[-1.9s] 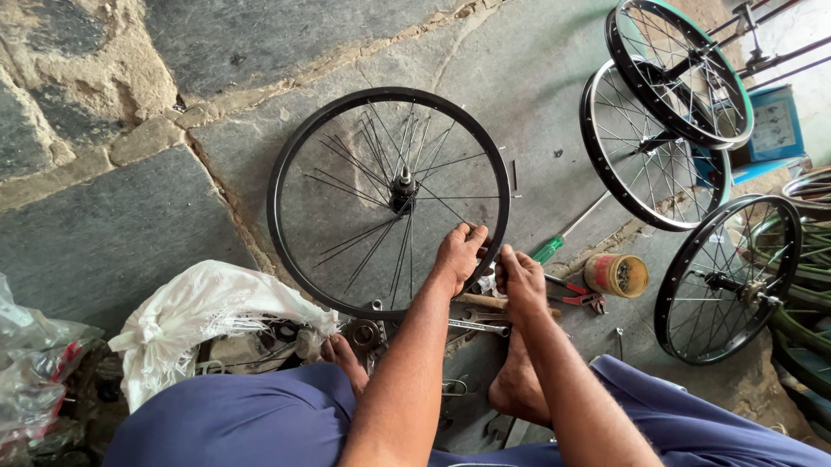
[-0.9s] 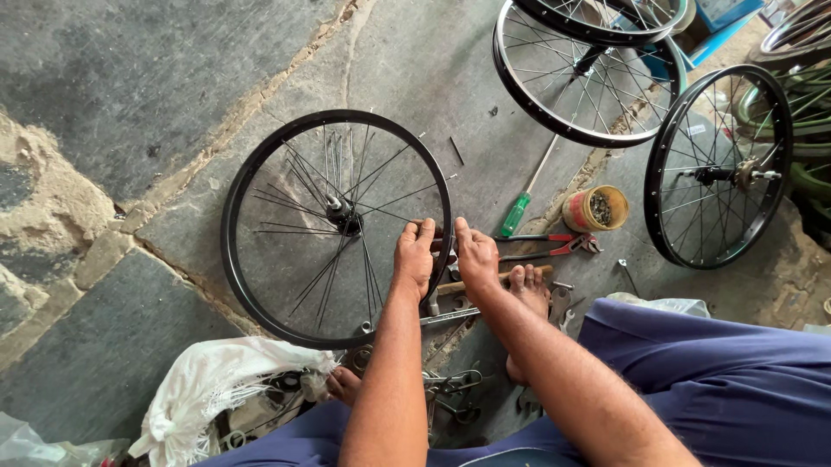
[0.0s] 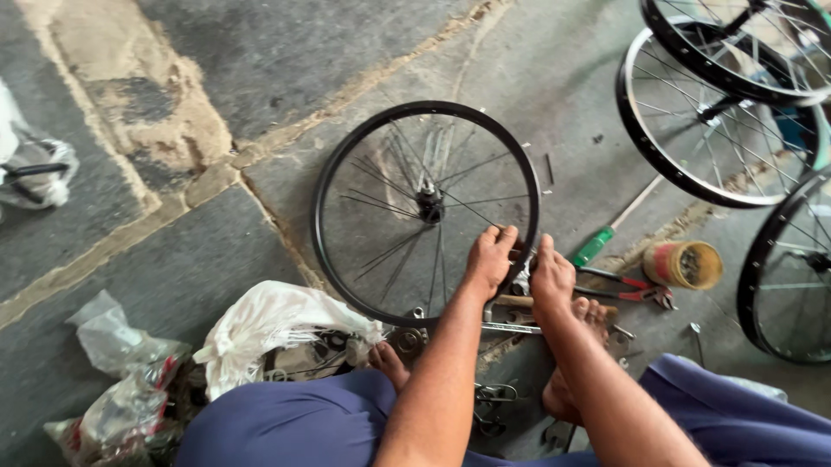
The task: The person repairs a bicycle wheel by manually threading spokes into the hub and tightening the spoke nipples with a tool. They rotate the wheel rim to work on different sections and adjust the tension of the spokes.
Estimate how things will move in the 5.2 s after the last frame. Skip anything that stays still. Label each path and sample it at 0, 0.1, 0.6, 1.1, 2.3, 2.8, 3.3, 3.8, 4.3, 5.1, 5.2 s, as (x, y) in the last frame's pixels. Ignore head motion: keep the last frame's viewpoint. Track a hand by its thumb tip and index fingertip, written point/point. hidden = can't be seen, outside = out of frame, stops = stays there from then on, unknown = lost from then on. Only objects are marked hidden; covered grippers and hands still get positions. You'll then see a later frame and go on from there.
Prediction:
black partly laced bicycle wheel: (426, 214) (426, 216) (424, 219) (413, 222) (402, 222) (395, 229) (395, 238) (388, 232) (393, 232) (406, 242) (404, 242)
left hand: (513, 228)/(517, 236) (515, 230)/(518, 236) (476, 231)/(459, 224) (475, 239)/(448, 240) (446, 218)/(422, 184) (433, 243)/(427, 233) (368, 236)/(366, 236) (401, 238)/(404, 246) (358, 211)/(365, 211) (387, 211)/(388, 214) (376, 213)/(380, 214)
right hand: (547, 242)/(533, 263) (543, 244)/(533, 253) (528, 239)/(521, 255) (510, 243)/(506, 259) (494, 258)/(505, 278) (494, 243)/(493, 253) (492, 249)/(492, 258) (488, 246)/(487, 256) (483, 254)/(491, 262) (496, 259)/(500, 269) (493, 257)/(499, 265)

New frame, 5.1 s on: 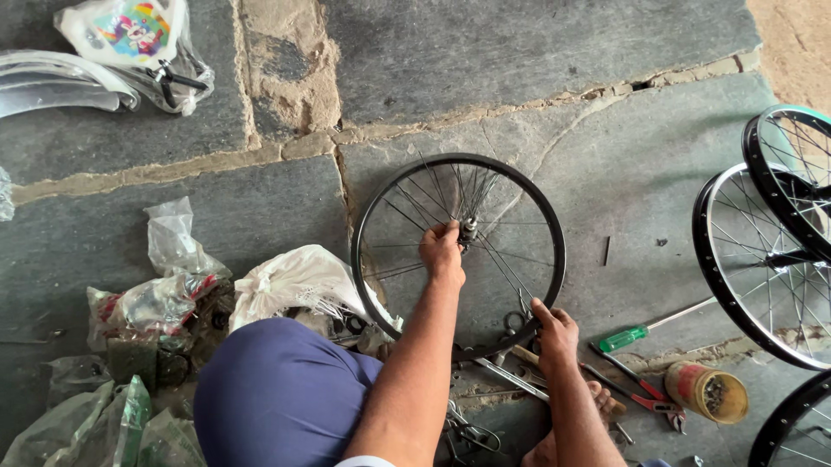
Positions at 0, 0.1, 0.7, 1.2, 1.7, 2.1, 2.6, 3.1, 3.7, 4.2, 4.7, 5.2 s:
black partly laced bicycle wheel: (460, 254) (458, 253) (469, 247) (483, 247) (464, 248) stops
left hand: (454, 221)/(453, 224) (444, 218)/(447, 221) (497, 272)/(492, 289) (525, 302)/(523, 311) (546, 284)/(552, 294) (545, 270)/(553, 281) (555, 270)/(561, 282) (557, 277)/(557, 286) stops
right hand: (536, 299)/(536, 312) (535, 296)/(537, 307) (541, 290)/(544, 300) (573, 276)/(575, 282) (603, 322)/(600, 313) (610, 320)/(611, 308) (611, 313)/(609, 303) (602, 310)/(606, 312) (581, 299)/(585, 293) (582, 295)/(586, 292) (582, 293)/(585, 292) (578, 288)/(572, 298)

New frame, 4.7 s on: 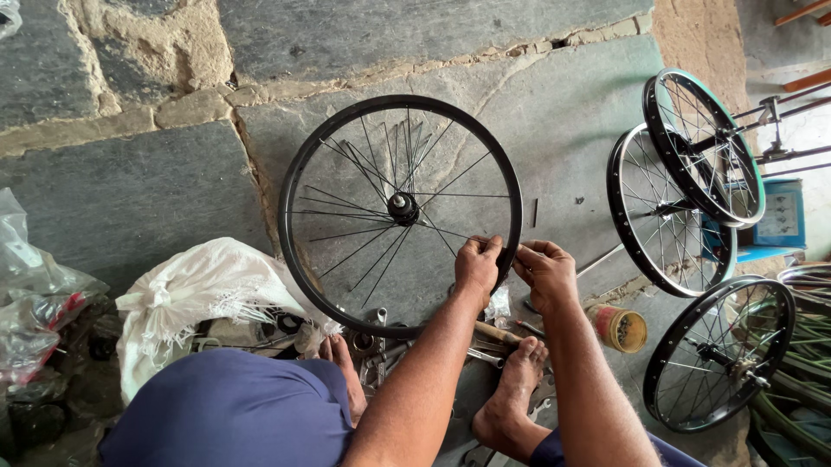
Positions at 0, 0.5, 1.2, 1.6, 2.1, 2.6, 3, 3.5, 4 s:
left hand: (499, 235)/(498, 246) (499, 236)/(498, 247) (498, 236)/(496, 247) (497, 236)/(496, 247) (495, 235)/(497, 244) (492, 237)/(487, 246) (487, 231)/(499, 250) (478, 225)/(497, 249) (478, 223)/(497, 251)
right hand: (521, 246)/(523, 245) (518, 243)/(512, 253) (520, 248)/(516, 254) (518, 246)/(512, 258) (516, 244)/(511, 258) (511, 256)/(510, 249) stops

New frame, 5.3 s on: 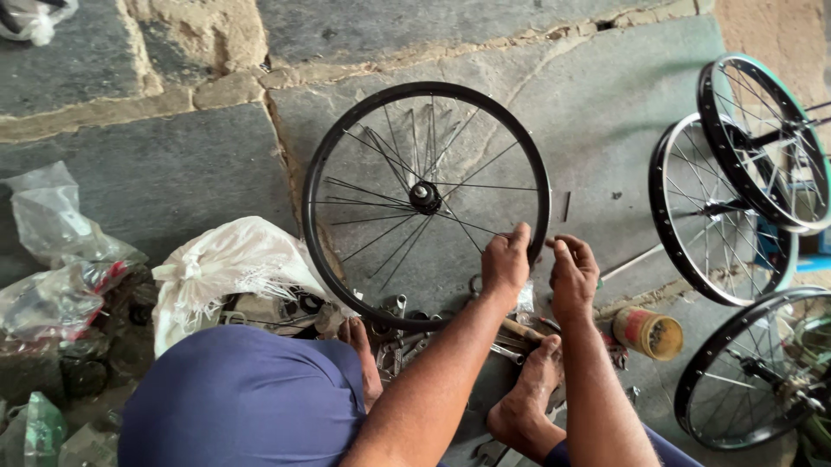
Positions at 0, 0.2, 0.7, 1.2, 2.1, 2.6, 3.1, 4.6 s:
black partly laced bicycle wheel: (426, 206) (424, 204) (427, 204) (411, 198) (421, 203) stops
left hand: (523, 222)/(533, 253) (524, 222)/(523, 237) (520, 218)/(520, 226) (505, 235)/(501, 228) (513, 243)/(506, 242) (514, 242)/(505, 239) (515, 244)/(508, 238) (520, 245)/(504, 233)
right hand: (561, 246)/(557, 241) (511, 247)/(507, 246) (463, 243)/(450, 216) (523, 230)/(517, 223) (536, 268)/(538, 262) (533, 262)/(547, 259) (534, 264)/(539, 255) (529, 260)/(530, 249)

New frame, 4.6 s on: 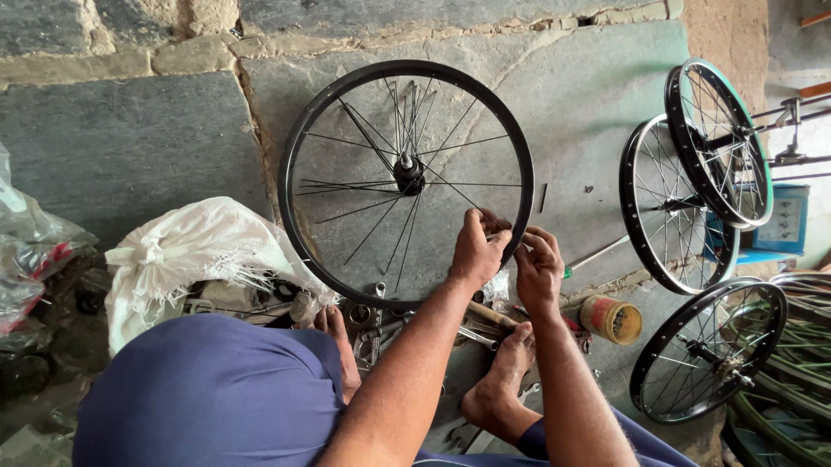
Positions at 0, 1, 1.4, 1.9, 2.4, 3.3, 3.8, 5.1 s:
left hand: (509, 229)/(492, 217) (506, 230)/(490, 219) (505, 232)/(486, 223) (505, 233)/(486, 222) (504, 231)/(488, 219) (498, 232)/(484, 218) (499, 229)/(483, 218) (446, 183)/(436, 187)
right hand: (516, 244)/(518, 233) (507, 282)/(509, 276) (495, 305)/(497, 271) (499, 289)/(519, 289) (522, 296)/(532, 271) (512, 278)/(523, 271) (489, 284)/(481, 272) (485, 279)/(479, 275)

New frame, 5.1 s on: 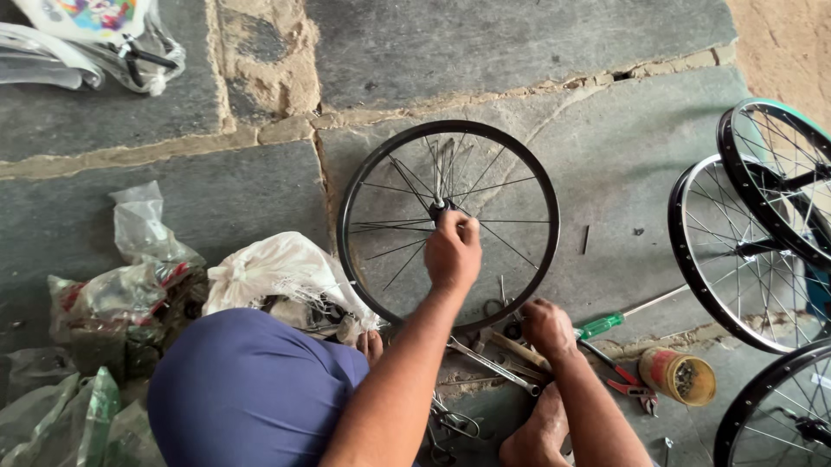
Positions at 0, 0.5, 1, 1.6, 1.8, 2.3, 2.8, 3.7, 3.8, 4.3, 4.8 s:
left hand: (473, 218)/(465, 222) (431, 224)/(409, 217) (431, 213)/(434, 215) (429, 209)/(431, 208) (424, 217)/(417, 212) (440, 244)/(438, 244) (481, 254)/(480, 268) (522, 255)/(525, 262) (527, 255)/(532, 261) (534, 252)/(538, 259) (534, 254)/(536, 259)
right hand: (529, 315)/(523, 311) (562, 296)/(563, 289) (547, 265)/(534, 285) (543, 274)/(529, 296) (539, 272)/(530, 292) (535, 271)/(525, 291) (517, 276)/(521, 295) (576, 286)/(575, 278) (576, 282)/(577, 277) (575, 272)/(572, 265) (571, 275)/(576, 275)

